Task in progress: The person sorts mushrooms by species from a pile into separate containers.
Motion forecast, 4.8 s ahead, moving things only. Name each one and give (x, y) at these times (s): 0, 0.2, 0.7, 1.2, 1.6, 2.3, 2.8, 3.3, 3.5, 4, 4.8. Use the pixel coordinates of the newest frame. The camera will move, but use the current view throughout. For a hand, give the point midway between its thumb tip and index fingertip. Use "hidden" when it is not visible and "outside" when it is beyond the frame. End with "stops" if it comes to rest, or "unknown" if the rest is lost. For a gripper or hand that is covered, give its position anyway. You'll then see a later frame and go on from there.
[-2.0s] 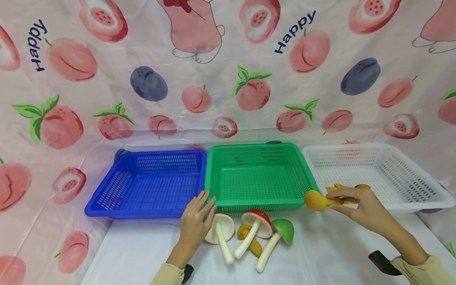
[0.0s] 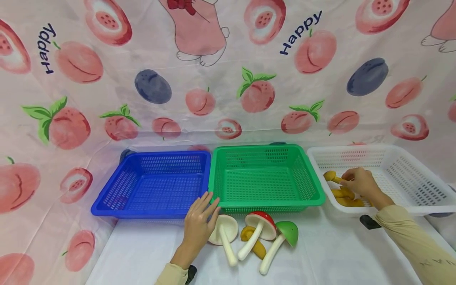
right hand: (341, 181) (340, 184) (338, 186) (337, 185) (337, 188) (323, 200) (309, 212) (294, 224) (287, 230) (269, 242) (255, 245)

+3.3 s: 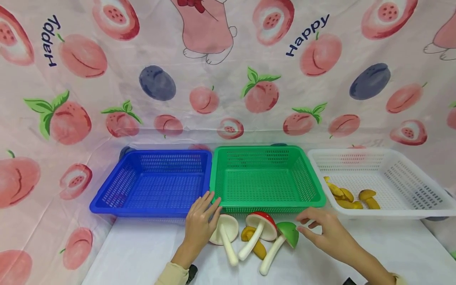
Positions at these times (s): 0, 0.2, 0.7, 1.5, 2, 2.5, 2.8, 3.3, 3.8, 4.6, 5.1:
small yellow mushroom: (254, 241) (254, 241) (254, 241) (254, 240) (259, 240) (267, 239) (282, 224) (307, 207) (330, 193) (353, 182) (360, 185)
green-capped mushroom: (281, 240) (281, 240) (281, 240) (281, 240) (290, 246) (305, 273) (312, 273) stops
right hand: (297, 225) (289, 231) (271, 243) (256, 245) (260, 240) (271, 238) (287, 223) (315, 208) (338, 195) (360, 183) (366, 185)

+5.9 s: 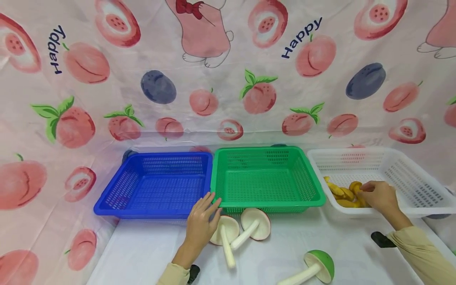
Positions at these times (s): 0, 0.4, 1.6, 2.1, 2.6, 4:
green-capped mushroom: (312, 270) (312, 270) (312, 270) (312, 270) (304, 263) (275, 205)
left hand: (222, 204) (222, 206) (277, 263) (294, 279) (289, 274) (253, 213)
right hand: (361, 191) (345, 188) (315, 198) stops

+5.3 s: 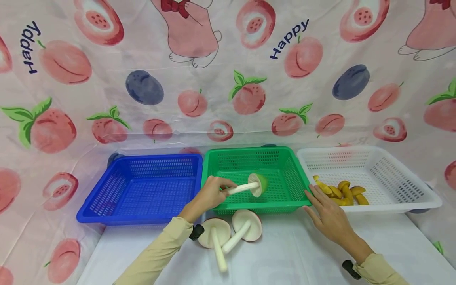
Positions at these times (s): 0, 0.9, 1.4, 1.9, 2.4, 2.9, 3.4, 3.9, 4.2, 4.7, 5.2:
green-capped mushroom: (251, 186) (247, 194) (245, 197) stops
red-capped mushroom: (216, 241) (216, 241) (216, 241) (216, 241) (216, 241) (216, 241) (216, 241) (216, 240) (213, 238) (210, 236) (208, 227)
left hand: (234, 189) (234, 195) (232, 190) (232, 196) (217, 211) (212, 224) (219, 245) (219, 250) (213, 251) (208, 249) (204, 241)

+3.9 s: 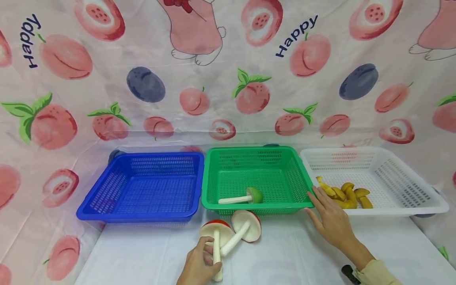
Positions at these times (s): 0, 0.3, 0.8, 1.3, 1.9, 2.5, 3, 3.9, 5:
red-capped mushroom: (217, 241) (213, 240) (211, 237) (209, 228) (202, 211) (192, 194) (184, 181) (181, 181) (182, 187)
left hand: (220, 250) (213, 251) (208, 250) (204, 242) (198, 225) (190, 206) (184, 192) (180, 187) (183, 190)

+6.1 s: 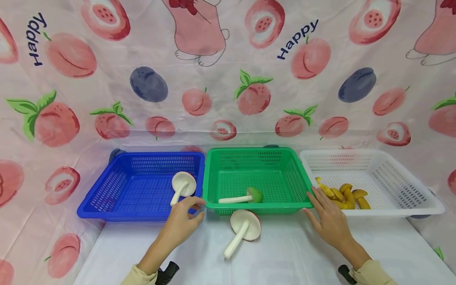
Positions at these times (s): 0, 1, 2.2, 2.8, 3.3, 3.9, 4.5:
red-capped mushroom: (244, 229) (244, 229) (239, 234) (222, 222) (208, 209) (192, 194) (169, 181)
left hand: (207, 208) (234, 229) (230, 244) (215, 234) (202, 222) (187, 207) (166, 191)

